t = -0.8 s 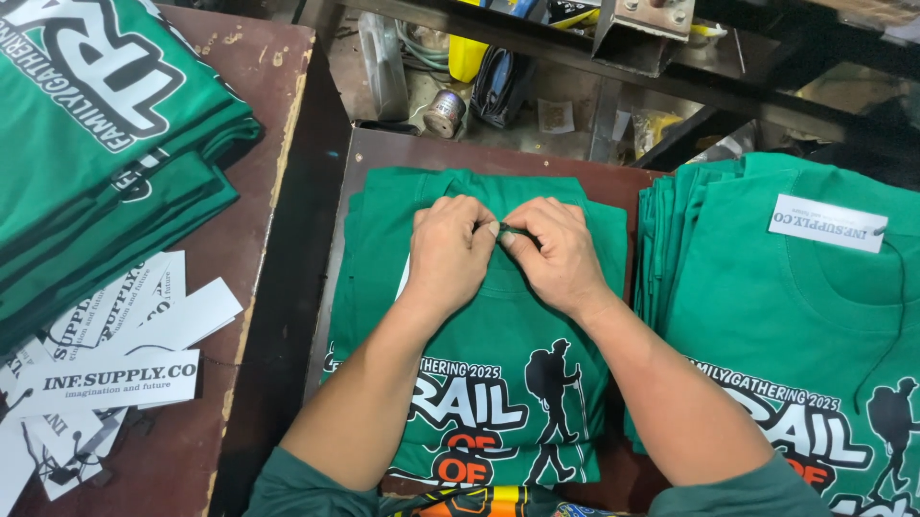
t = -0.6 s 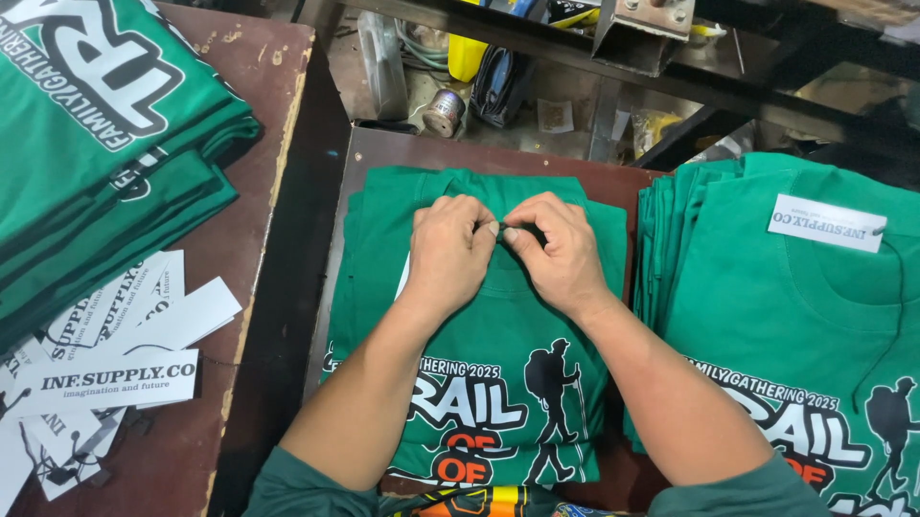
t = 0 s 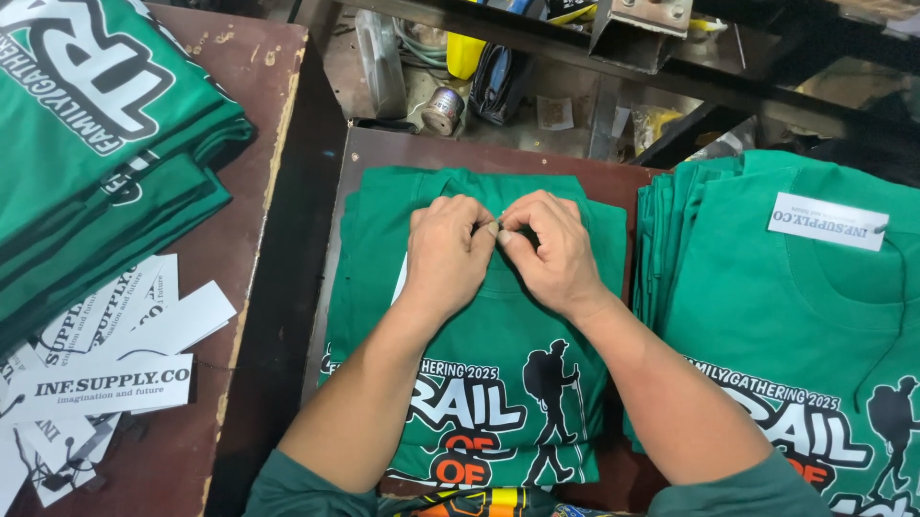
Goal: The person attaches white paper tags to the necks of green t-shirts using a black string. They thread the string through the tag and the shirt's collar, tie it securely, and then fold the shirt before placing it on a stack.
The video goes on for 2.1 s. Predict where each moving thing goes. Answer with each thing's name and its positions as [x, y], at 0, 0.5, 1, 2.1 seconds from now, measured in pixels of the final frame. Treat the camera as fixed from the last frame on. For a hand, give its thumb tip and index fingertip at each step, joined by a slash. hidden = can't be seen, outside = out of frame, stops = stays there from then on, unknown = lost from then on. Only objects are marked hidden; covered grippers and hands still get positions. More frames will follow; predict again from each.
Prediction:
left hand: [492, 230]/[485, 236] [495, 231]/[490, 236] [492, 226]/[487, 233] [490, 226]/[496, 210]
right hand: [502, 229]/[509, 235] [506, 222]/[510, 232] [503, 227]/[507, 232] [516, 214]/[519, 225]

